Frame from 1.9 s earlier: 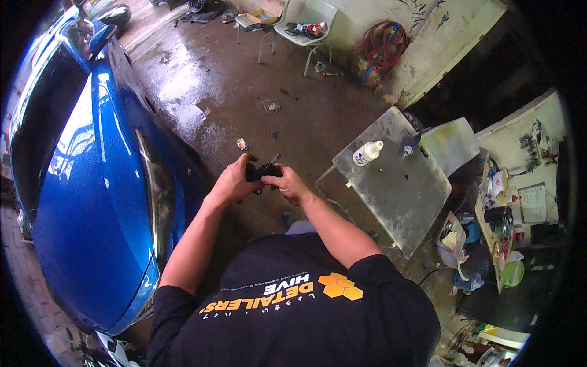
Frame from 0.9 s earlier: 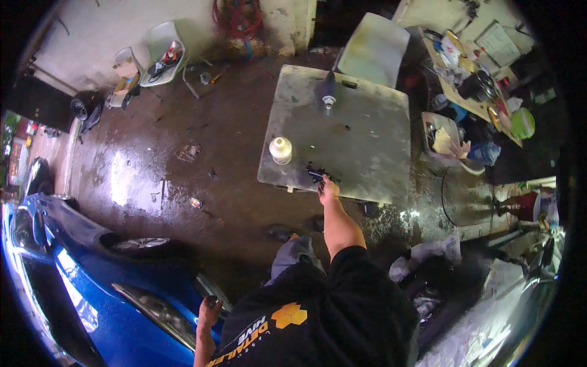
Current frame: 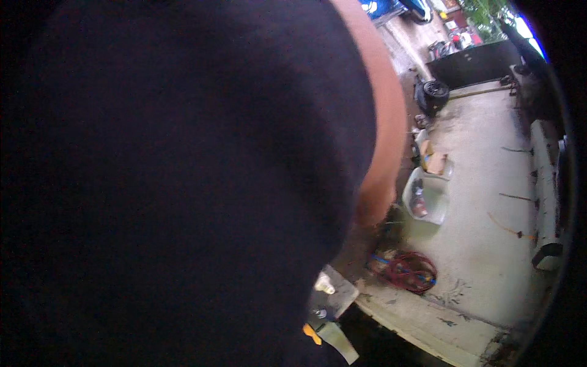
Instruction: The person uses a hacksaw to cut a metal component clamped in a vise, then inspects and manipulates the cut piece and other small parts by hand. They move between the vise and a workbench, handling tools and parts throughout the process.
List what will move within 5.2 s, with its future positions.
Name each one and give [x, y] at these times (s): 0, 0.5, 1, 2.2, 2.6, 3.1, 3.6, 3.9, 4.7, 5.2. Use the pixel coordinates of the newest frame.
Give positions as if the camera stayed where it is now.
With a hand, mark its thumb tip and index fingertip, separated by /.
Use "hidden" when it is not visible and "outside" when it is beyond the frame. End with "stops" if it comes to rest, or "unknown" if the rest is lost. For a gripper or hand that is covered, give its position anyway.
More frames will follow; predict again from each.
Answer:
small black piece: [183, 127] [148, 112] [75, 113] hidden hidden hidden hidden hidden hidden hidden
left hand: [349, 193]/[359, 190] [151, 121]/[154, 116] [78, 111]/[81, 111] [29, 113]/[30, 119] unknown
right hand: [264, 240]/[261, 243] [247, 186]/[248, 185] [162, 93]/[168, 94] [96, 53]/[100, 54] [66, 60]/[68, 60] unknown

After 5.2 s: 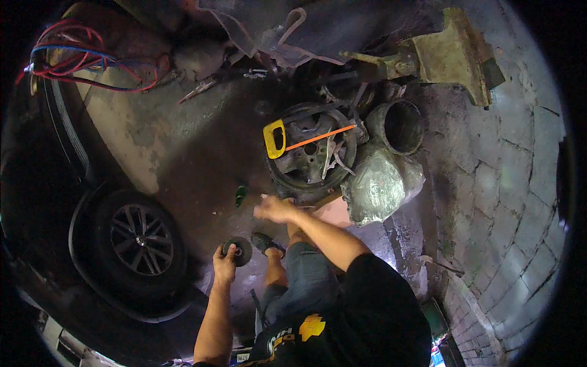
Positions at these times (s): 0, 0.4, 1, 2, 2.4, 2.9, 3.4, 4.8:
hacksaw with yellow handle and orange blade: [307, 129] [311, 127] [259, 228] [229, 289] [248, 323] [296, 328] [280, 343] outside
silver locking pliers: [332, 157] [332, 157] [332, 157] [346, 162] [331, 212] [241, 257] hidden hidden
dark round cutting disc: [238, 251] [237, 272] [235, 253] hidden hidden hidden hidden hidden
left hand: [233, 244]/[234, 243] [233, 268]/[235, 267] [232, 250]/[237, 244] [231, 317]/[224, 308] [262, 337]/[256, 332] [303, 330]/[303, 328] [283, 344]/[286, 342] outside
right hand: [255, 211]/[260, 210] [260, 139]/[277, 129] [252, 279]/[256, 267] [337, 178]/[353, 168] [329, 217]/[331, 215] [254, 261]/[253, 257] [215, 312]/[214, 308] [196, 337]/[195, 334]

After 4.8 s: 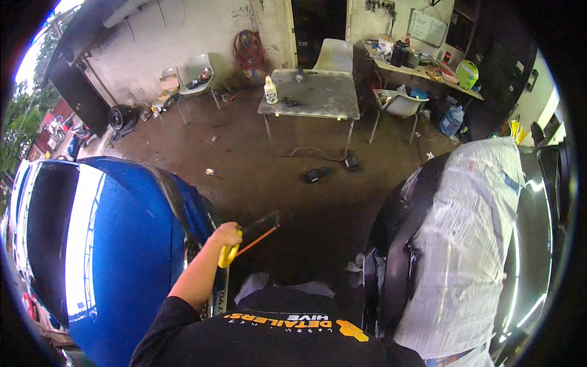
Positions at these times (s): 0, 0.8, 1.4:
hacksaw with yellow handle and orange blade: [248, 239] [251, 140] [266, 116]
silver locking pliers: hidden [335, 141] [322, 96]
left hand: [239, 240]/[235, 227] [237, 141]/[236, 137] [246, 113]/[246, 115]
right hand: [344, 310]/[347, 311] [334, 157]/[341, 157] [322, 112]/[329, 110]

